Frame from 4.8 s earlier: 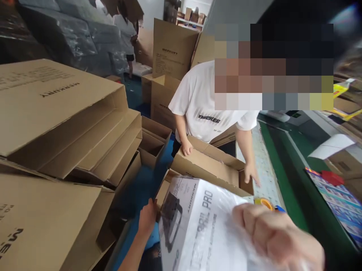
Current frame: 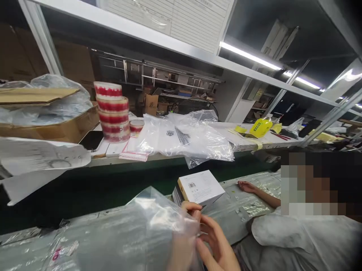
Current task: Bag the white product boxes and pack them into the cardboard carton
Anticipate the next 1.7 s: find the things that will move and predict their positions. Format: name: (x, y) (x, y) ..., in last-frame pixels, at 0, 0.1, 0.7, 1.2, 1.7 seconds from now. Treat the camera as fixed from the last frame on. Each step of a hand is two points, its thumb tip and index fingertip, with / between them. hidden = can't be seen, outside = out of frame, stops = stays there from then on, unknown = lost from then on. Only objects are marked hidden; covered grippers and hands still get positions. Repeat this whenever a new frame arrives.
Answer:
clear plastic bag: (153, 233) (148, 251) outside (197, 247) (225, 233)
left hand: (191, 208)/(192, 211) (191, 218)/(191, 220) outside/(193, 250) (157, 226)/(154, 229) (231, 237)/(229, 250)

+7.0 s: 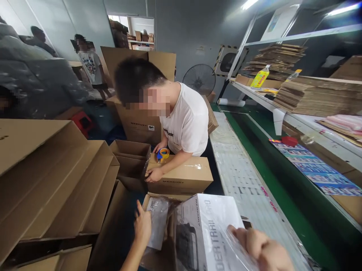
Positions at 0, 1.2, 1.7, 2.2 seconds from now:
white product box in clear bag: (157, 221) (158, 220) (153, 215) (161, 199)
white product box: hidden (181, 225) (174, 212) (183, 201)
clear plastic bag: hidden (187, 240) (178, 223) (185, 205)
open brown cardboard carton: (161, 230) (208, 246) (187, 223) (184, 203)

